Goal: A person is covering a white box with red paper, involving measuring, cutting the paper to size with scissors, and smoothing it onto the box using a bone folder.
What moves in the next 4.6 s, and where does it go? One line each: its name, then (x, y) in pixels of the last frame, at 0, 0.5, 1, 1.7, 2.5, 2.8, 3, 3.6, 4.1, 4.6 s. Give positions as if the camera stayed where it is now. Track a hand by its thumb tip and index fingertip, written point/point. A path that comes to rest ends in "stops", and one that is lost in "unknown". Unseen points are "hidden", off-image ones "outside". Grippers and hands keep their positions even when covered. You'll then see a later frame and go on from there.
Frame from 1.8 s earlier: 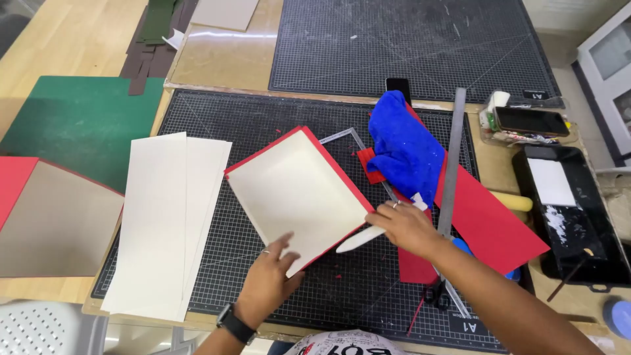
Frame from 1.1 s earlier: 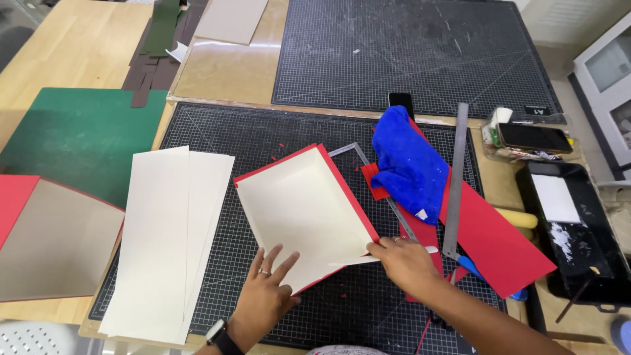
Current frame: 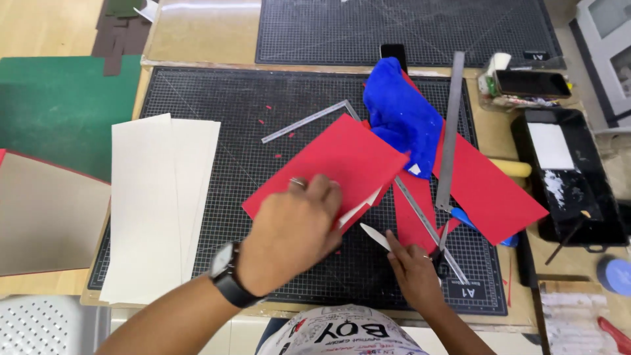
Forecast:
red-covered box with white interior: (327, 182) (345, 206) stops
white bone folder: (386, 245) (382, 239) (360, 267) (352, 274) (342, 283) (338, 285) (335, 287) (336, 283) (337, 280) (345, 274)
left hand: (340, 229)/(328, 199) (390, 240)/(370, 200) (389, 235)/(373, 196) (390, 233)/(373, 191) stops
right hand: (390, 257)/(390, 232) (379, 248)/(382, 239) (360, 275)/(355, 255) (368, 252)/(375, 251) (342, 289)/(337, 279) (346, 287)/(343, 280) (338, 295)/(334, 284) (350, 274)/(354, 269) (343, 289)/(342, 276) (347, 284)/(344, 273)

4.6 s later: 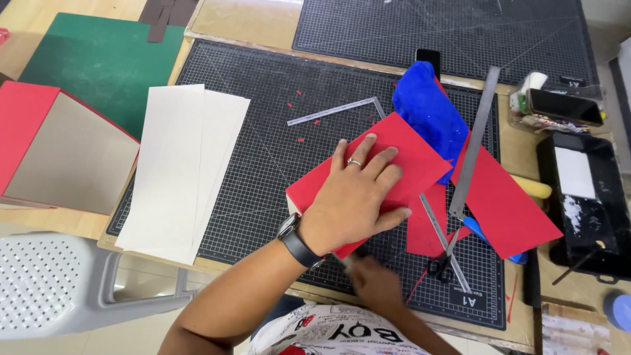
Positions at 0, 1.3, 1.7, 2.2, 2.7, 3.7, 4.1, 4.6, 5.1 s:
right hand: (350, 271)/(349, 260) (342, 270)/(342, 268) (341, 267)/(352, 277) (338, 265)/(351, 273) (337, 269)/(344, 273) (354, 256)/(356, 252) (377, 239)/(382, 229) (392, 219)/(389, 219) (392, 219)/(394, 232)

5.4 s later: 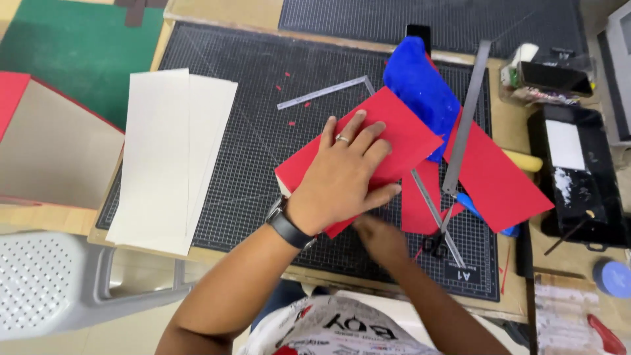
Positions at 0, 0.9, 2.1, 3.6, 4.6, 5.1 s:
red-covered box with white interior: (358, 161) (357, 161) (359, 160) (340, 146) (315, 170) (308, 172)
white bone folder: hidden hidden hidden (383, 218) (400, 223) (404, 210)
left hand: (397, 191)/(386, 148) (398, 193)/(388, 151) (397, 192)/(389, 149) (354, 164)/(368, 133) (391, 176)/(377, 157) (373, 198)/(368, 195)
right hand: (357, 228)/(354, 222) (343, 245)/(342, 238) (345, 242)/(343, 233) (386, 231)/(382, 208) (392, 214)/(397, 197) (395, 216)/(395, 194)

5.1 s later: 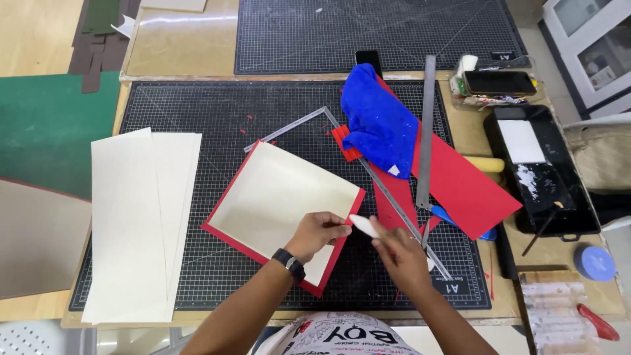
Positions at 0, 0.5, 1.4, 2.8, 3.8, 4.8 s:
red-covered box with white interior: (283, 214) (288, 212) (286, 208) (290, 209) (283, 173) (313, 173)
white bone folder: (383, 237) (362, 253) (365, 281) (366, 162) (399, 268) (394, 276)
black-handled scissors: (425, 242) (425, 242) (425, 242) (425, 242) (425, 242) (421, 256)
left hand: (350, 230)/(346, 226) (351, 217)/(349, 212) (360, 228)/(345, 233) (358, 222)/(352, 223) (340, 163)/(335, 170) (357, 182)/(347, 158)
right hand: (375, 244)/(371, 223) (365, 261)/(359, 242) (373, 287)/(359, 269) (367, 167)/(362, 159) (380, 265)/(386, 244) (430, 270)/(434, 258)

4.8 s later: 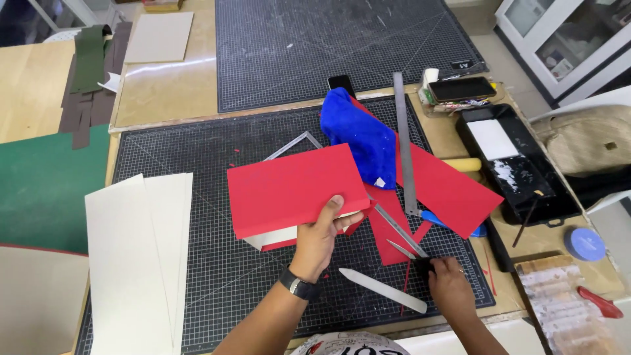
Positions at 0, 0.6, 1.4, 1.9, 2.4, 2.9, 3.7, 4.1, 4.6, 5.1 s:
red-covered box with white interior: (298, 195) (304, 197) (302, 197) (303, 197) (301, 196) (299, 196) (302, 194) (298, 194) (303, 201) (315, 210)
black-handled scissors: (418, 260) (387, 253) (386, 247) (388, 249) (416, 240) (382, 225) (421, 224) (430, 238) (362, 275) (304, 300)
left hand: (339, 197)/(329, 177) (347, 201)/(343, 185) (346, 202)/(345, 189) (347, 204)/(344, 190) (345, 202)/(341, 189) (343, 202)/(330, 181) (374, 219)/(373, 202) (356, 196)/(357, 185) (250, 250)/(252, 210) (271, 258)/(275, 239)
right hand: (430, 273)/(432, 261) (381, 275)/(374, 284) (385, 271)/(379, 289) (385, 272)/(383, 292) (390, 256)/(387, 258) (375, 206)/(401, 204) (394, 215)/(425, 213) (405, 238)/(430, 228) (353, 302)/(376, 297) (304, 319)/(313, 326)

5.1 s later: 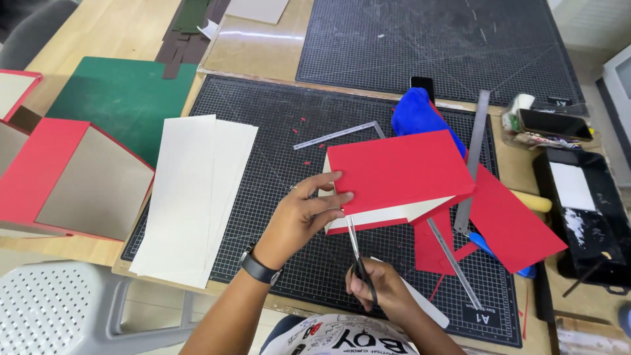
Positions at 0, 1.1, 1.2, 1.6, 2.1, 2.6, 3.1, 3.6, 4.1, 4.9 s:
red-covered box with white interior: (396, 181) (394, 182) (394, 182) (395, 182) (395, 182) (336, 220) (339, 210) stops
black-handled scissors: (358, 260) (356, 258) (356, 258) (389, 257) (466, 261) (453, 284) (449, 281) stops
thin glue brush: (586, 275) (586, 275) (586, 275) (586, 275) (586, 275) (586, 275) (586, 275) (586, 275) (596, 262) (607, 225)
left hand: (339, 213)/(351, 195) (336, 213)/(349, 195) (337, 213)/(350, 195) (334, 208)/(348, 201) (356, 240)/(317, 179) (347, 155)/(342, 146) (388, 216)/(397, 186) (410, 224)/(421, 201) (407, 194)/(403, 151) (403, 190)/(399, 158)
right hand: (347, 281)/(350, 291) (344, 275)/(352, 291) (346, 275)/(354, 293) (374, 281)/(387, 288) (447, 267)/(474, 296) (443, 293)/(455, 297) (391, 241)/(403, 231) (494, 247)/(500, 243) (581, 269)/(582, 262) (609, 217)/(599, 222)

